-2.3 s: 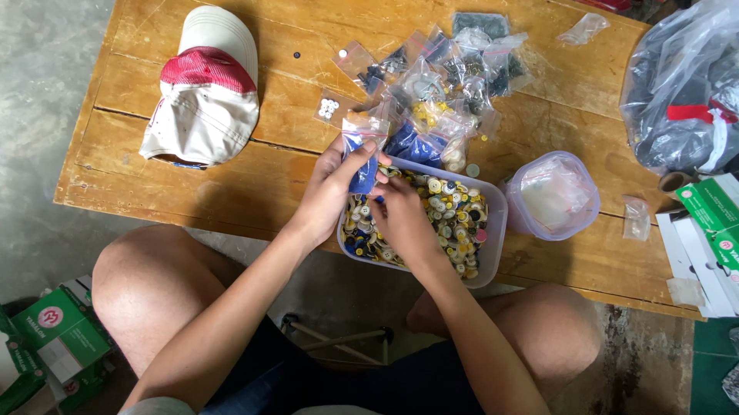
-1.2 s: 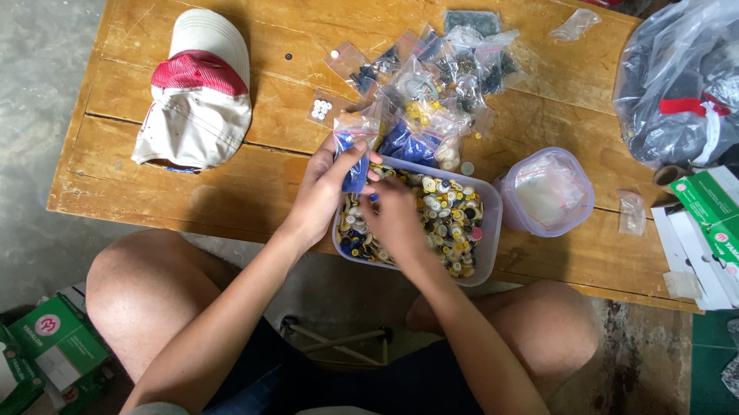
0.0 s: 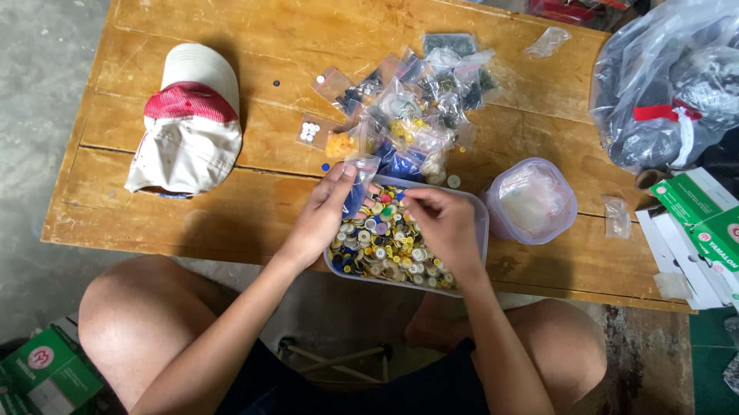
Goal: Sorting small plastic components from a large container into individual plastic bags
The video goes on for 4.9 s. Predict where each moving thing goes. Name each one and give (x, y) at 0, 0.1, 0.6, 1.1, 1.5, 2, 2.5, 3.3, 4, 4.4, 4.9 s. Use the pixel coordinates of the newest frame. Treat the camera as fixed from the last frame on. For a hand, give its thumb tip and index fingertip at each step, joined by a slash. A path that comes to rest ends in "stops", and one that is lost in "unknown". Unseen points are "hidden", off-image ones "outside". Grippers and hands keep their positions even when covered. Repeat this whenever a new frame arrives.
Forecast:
small zip bag of blue buttons: (358, 187) (363, 188) (378, 200) (374, 201) (374, 192) (339, 171) (341, 172) (348, 188) (342, 183) (346, 184) (348, 184)
left hand: (352, 166)/(369, 170) (355, 168)/(376, 173) (393, 204)/(397, 183) (392, 208)/(398, 187) (374, 181)/(393, 182) (348, 163)/(347, 157) (352, 163)/(349, 154) (368, 182)/(357, 178) (358, 174)/(340, 165) (363, 174)/(344, 165) (365, 174)/(346, 166)
right hand: (406, 203)/(402, 199) (414, 197)/(411, 188) (416, 192)/(408, 181) (424, 194)/(399, 183) (423, 190)/(414, 175) (360, 231)/(352, 223) (355, 220)/(362, 213) (388, 232)/(382, 222) (382, 214)/(381, 211) (341, 266)/(331, 256) (338, 257)/(332, 254)

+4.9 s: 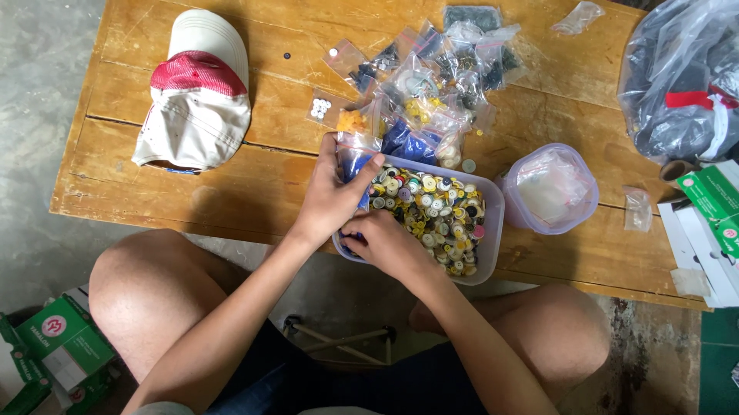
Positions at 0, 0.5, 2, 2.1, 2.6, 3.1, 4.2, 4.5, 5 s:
small zip bag of blue buttons: (358, 166) (354, 161) (393, 188) (389, 183) (330, 132) hidden (356, 153) stops
small clear zip bag: hidden hidden hidden hidden hidden (531, 179) (407, 183) (396, 208) (390, 210)
left hand: (376, 156)/(357, 147) (378, 163)/(361, 147) (398, 180)/(407, 175) (389, 173)/(396, 168) (312, 123)/(312, 124) (378, 137)/(371, 143) (407, 176)/(413, 173) (405, 199)/(409, 200) (401, 199)/(414, 199)
right hand: (345, 241)/(340, 237) (390, 199)/(381, 191) (413, 185)/(413, 166) (412, 187)/(406, 176) (402, 153)/(399, 140) (518, 171)/(531, 162) (411, 209)/(402, 202) (426, 195)/(428, 167) (413, 204)/(416, 191)

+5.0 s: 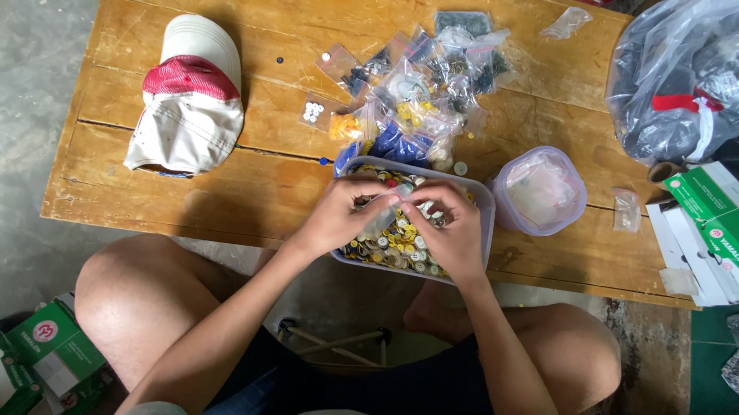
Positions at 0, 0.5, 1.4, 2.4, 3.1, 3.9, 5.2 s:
small clear zip bag: (383, 212) (393, 207) (385, 210) (382, 202) (367, 175) (367, 188) (368, 178)
left hand: (394, 201)/(407, 201) (378, 172)/(406, 169) (397, 208)/(406, 204) (404, 209)/(408, 201) (390, 172)/(388, 161) (390, 174)/(383, 165) (387, 179)/(380, 159)
right hand: (406, 206)/(409, 193) (412, 201)/(404, 196) (400, 220)/(397, 209) (409, 221)/(399, 187) (345, 248)/(387, 195) (386, 212)/(391, 192) (408, 204)/(402, 198)

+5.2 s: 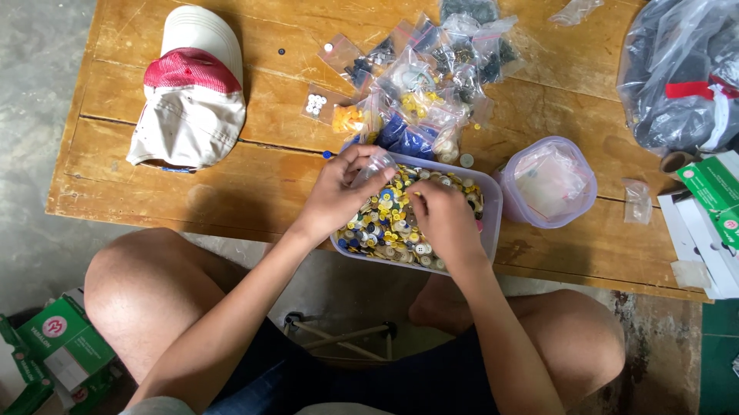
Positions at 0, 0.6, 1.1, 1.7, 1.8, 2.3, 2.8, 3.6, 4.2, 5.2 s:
small clear zip bag: (372, 171) (365, 164) (370, 166) (376, 183) (380, 190) (379, 192) (375, 195) (377, 194) (377, 193) (373, 177)
left hand: (391, 172)/(384, 152) (381, 152)/(389, 153) (390, 160)/(392, 157) (386, 188)/(389, 172) (393, 201)/(395, 173) (398, 206)/(401, 182) (390, 200)/(403, 189) (393, 197)/(398, 188) (394, 198)/(400, 185) (388, 195)/(389, 169)
right hand: (413, 198)/(406, 192) (395, 215)/(384, 210) (381, 227)/(379, 214) (403, 203)/(395, 201) (406, 203)/(397, 202) (407, 199)/(400, 204) (420, 206)/(420, 200) (409, 219)/(405, 213) (423, 207)/(421, 191) (403, 199)/(399, 189)

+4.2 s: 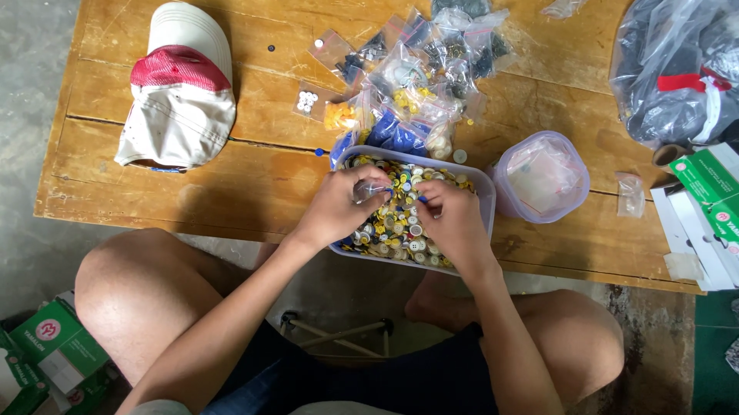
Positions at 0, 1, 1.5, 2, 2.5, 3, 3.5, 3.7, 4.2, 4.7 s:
small clear zip bag: (369, 190) (366, 174) (358, 170) (354, 167) (359, 170) (365, 174) (377, 189) (376, 191) (377, 196) (383, 201)
pinch of yellow buttons: hidden hidden hidden hidden hidden (396, 182) (413, 178) (408, 184) (395, 200) (393, 201)
left hand: (386, 195)/(393, 181) (381, 192)/(381, 166) (378, 183)/(380, 168) (368, 168)/(377, 159) (368, 182)/(377, 170) (389, 181)/(391, 167) (396, 194)/(400, 179) (399, 200)/(394, 187) (394, 210)/(386, 200) (401, 217)/(390, 196)
right hand: (417, 204)/(414, 187) (396, 196)/(391, 186) (400, 191)/(394, 180) (392, 179)/(381, 172) (388, 183)/(385, 177) (401, 181)/(395, 170) (425, 187)/(412, 170) (421, 196)/(404, 175) (414, 211)/(390, 196) (404, 201)/(388, 188)

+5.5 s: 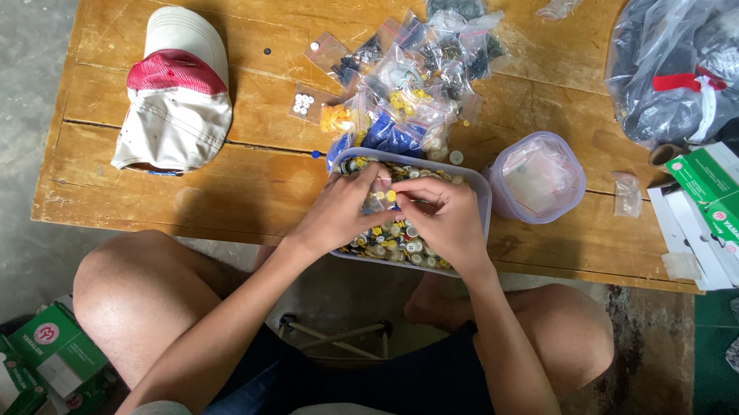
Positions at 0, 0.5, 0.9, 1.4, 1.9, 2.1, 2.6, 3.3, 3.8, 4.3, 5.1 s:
small clear zip bag: (380, 195) (359, 167) (355, 170) (358, 172) (360, 176) (366, 179) (380, 184) (369, 175) (361, 168) (361, 170) (379, 188)
left hand: (400, 216)/(389, 187) (352, 140)/(376, 155) (372, 168)/(370, 165) (375, 174)/(373, 162) (374, 181)/(373, 166) (373, 190)/(376, 175) (368, 194)/(377, 183) (380, 182)/(378, 176) (378, 174)/(381, 169) (376, 176)/(384, 166) (399, 194)/(398, 191)
right hand: (401, 202)/(391, 184) (398, 202)/(392, 190) (391, 201)/(389, 195) (397, 194)/(387, 185) (390, 193)/(385, 188) (394, 187)/(388, 178) (392, 189)/(391, 182) (388, 187)/(382, 179) (397, 184)/(394, 174) (386, 187)/(389, 176) (400, 183)/(400, 169)

